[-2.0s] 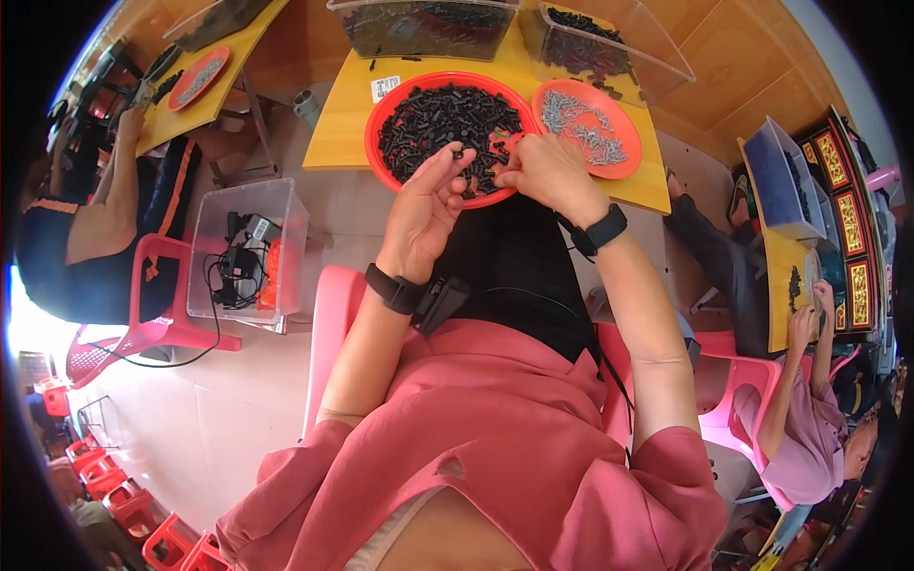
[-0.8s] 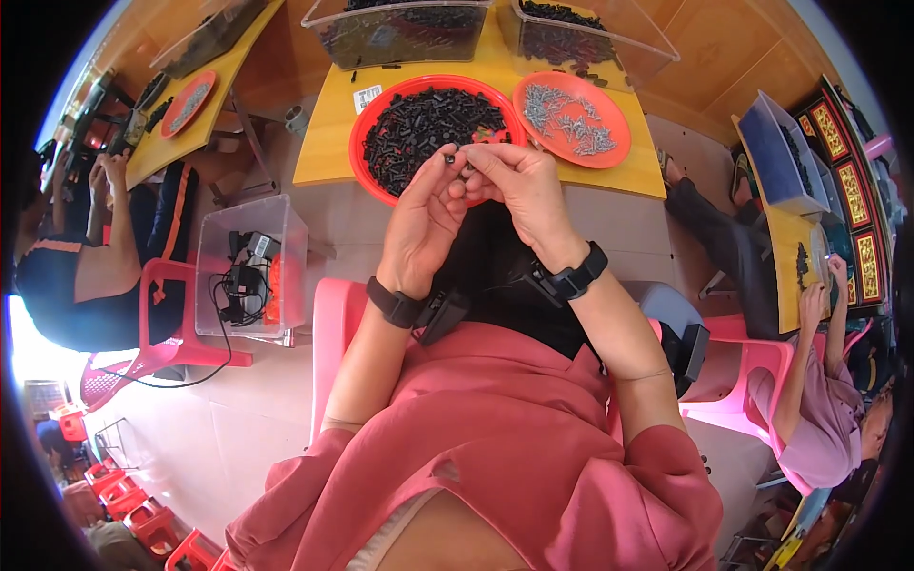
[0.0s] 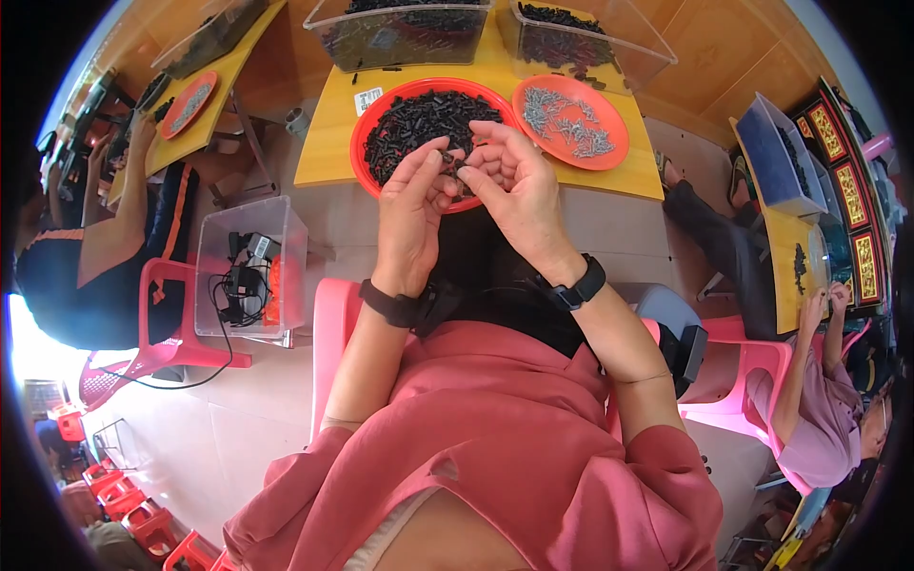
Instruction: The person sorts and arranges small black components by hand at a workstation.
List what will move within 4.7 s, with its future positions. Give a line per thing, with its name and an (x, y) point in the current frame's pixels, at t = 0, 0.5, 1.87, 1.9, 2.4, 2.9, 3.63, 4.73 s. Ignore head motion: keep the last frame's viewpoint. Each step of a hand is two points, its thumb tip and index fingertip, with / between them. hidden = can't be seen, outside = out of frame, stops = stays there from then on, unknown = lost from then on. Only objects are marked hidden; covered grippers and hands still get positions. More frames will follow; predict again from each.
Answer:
small black plastic component: (447, 158) (451, 161) (471, 174) (472, 177) (503, 210) (511, 204) hidden hidden
left hand: (432, 153)/(442, 140) (436, 157)/(445, 142) (461, 168)/(475, 184) (466, 170)/(480, 191) (501, 199)/(504, 222) (487, 178)/(508, 207) (419, 154)/(446, 162) unknown
right hand: (467, 173)/(474, 130) (467, 171)/(484, 127) (475, 189)/(476, 161) (477, 190)/(479, 162) (505, 220)/(530, 200) (508, 213)/(532, 202) (532, 89)/(542, 90) (481, 135)/(483, 126)

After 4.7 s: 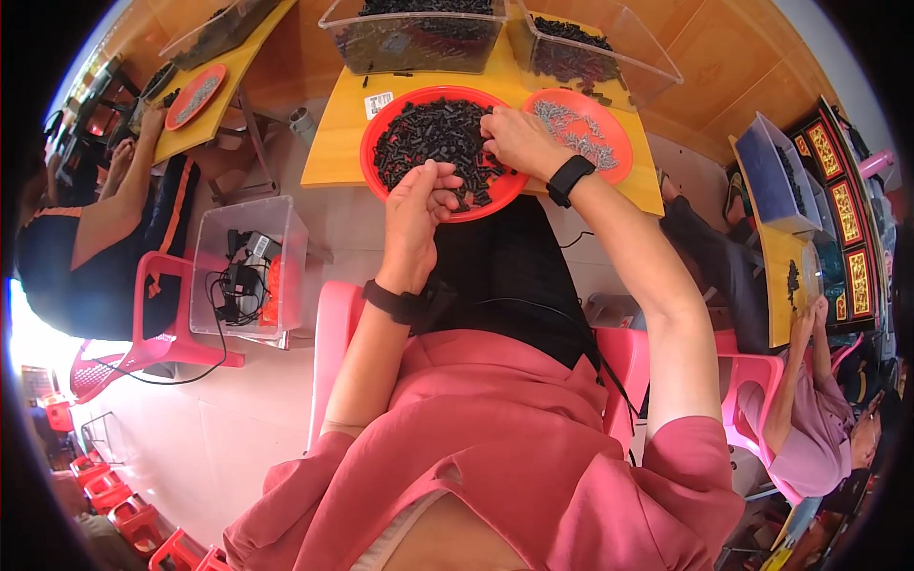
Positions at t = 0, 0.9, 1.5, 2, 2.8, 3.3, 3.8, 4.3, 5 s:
small black plastic component: hidden hidden hidden hidden hidden (485, 161) (462, 176) (460, 172) (448, 159)
right hand: (489, 145)/(492, 137) (524, 136)/(527, 141) (519, 127)/(518, 125) (521, 136)/(518, 139) (508, 152)/(511, 147) (492, 155)/(498, 151) (472, 173)/(473, 169) (470, 174)/(471, 167) (488, 163)/(503, 156)

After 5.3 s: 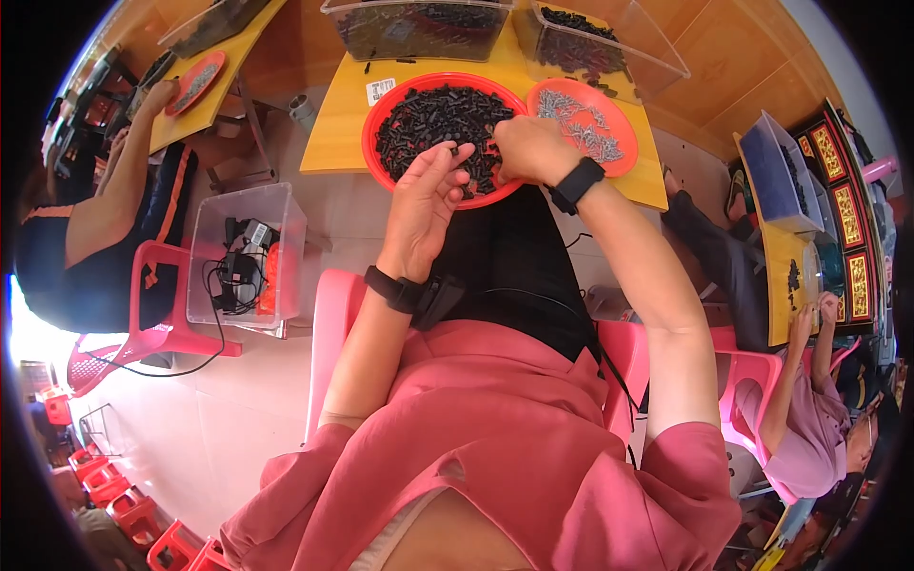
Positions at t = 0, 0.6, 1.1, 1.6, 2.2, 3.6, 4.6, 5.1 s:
small black plastic component: (454, 151) (454, 152) (455, 153) (455, 153) (455, 154) (470, 167) stops
left hand: (440, 151)/(450, 145) (441, 152)/(452, 146) (441, 152)/(452, 147) (440, 153)/(452, 146) (442, 153)/(453, 146) (456, 159)/(468, 154) stops
right hand: (505, 177)/(511, 156) (504, 157)/(503, 154) (502, 153)/(500, 151) (518, 152)/(518, 146) (500, 167)/(502, 161) (490, 168)/(503, 130) (485, 171)/(507, 135) (484, 176)/(499, 137)

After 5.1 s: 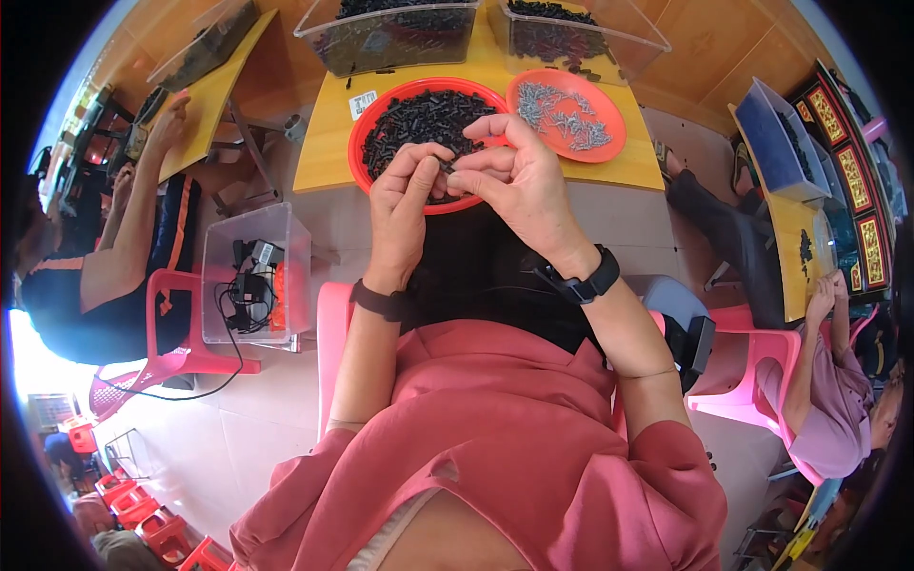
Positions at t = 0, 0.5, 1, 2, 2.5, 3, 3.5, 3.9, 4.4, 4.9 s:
small black plastic component: (446, 167) (441, 165) (450, 171) (468, 186) (471, 187) hidden hidden hidden hidden hidden
left hand: (433, 161)/(448, 156) (428, 157)/(444, 143) (435, 161)/(447, 148) (461, 177)/(482, 187) (443, 161)/(474, 177) (426, 155)/(451, 168) (419, 158)/(437, 170) (464, 184)/(467, 207) (476, 203)/(462, 207) (481, 206)/(470, 205)
right hand: (459, 176)/(471, 136) (461, 178)/(463, 143) (457, 191)/(459, 156) (469, 200)/(497, 184) (468, 202)/(484, 189) (519, 101)/(518, 112) (505, 155)/(513, 185) (534, 144)/(534, 190) (520, 160)/(522, 191) (515, 165)/(520, 195)

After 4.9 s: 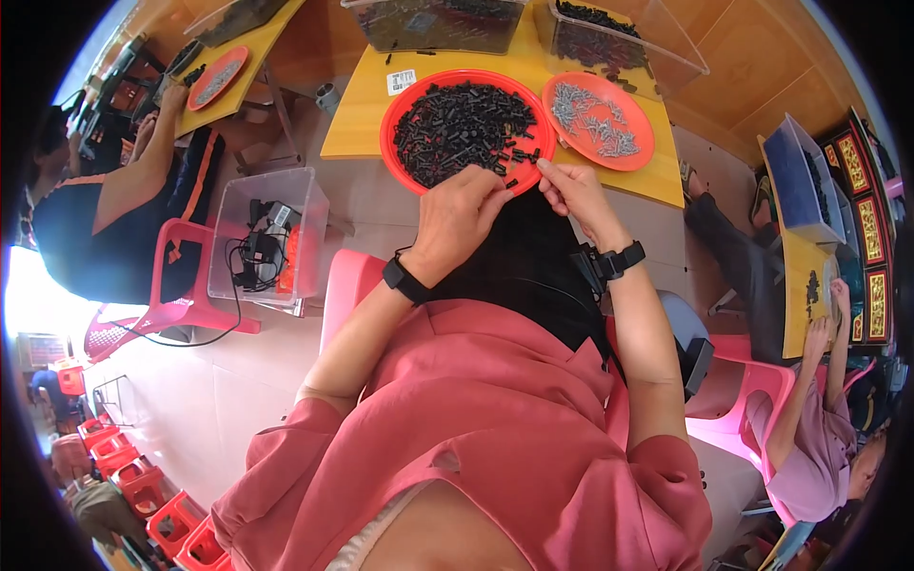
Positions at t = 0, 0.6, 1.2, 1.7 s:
left hand: (505, 195)/(494, 193) (502, 156)/(499, 152) (485, 150)/(486, 148) (481, 155)/(483, 150)
right hand: (542, 161)/(543, 191) (534, 167)/(536, 194) (526, 170)/(530, 197) (524, 172)/(529, 199)

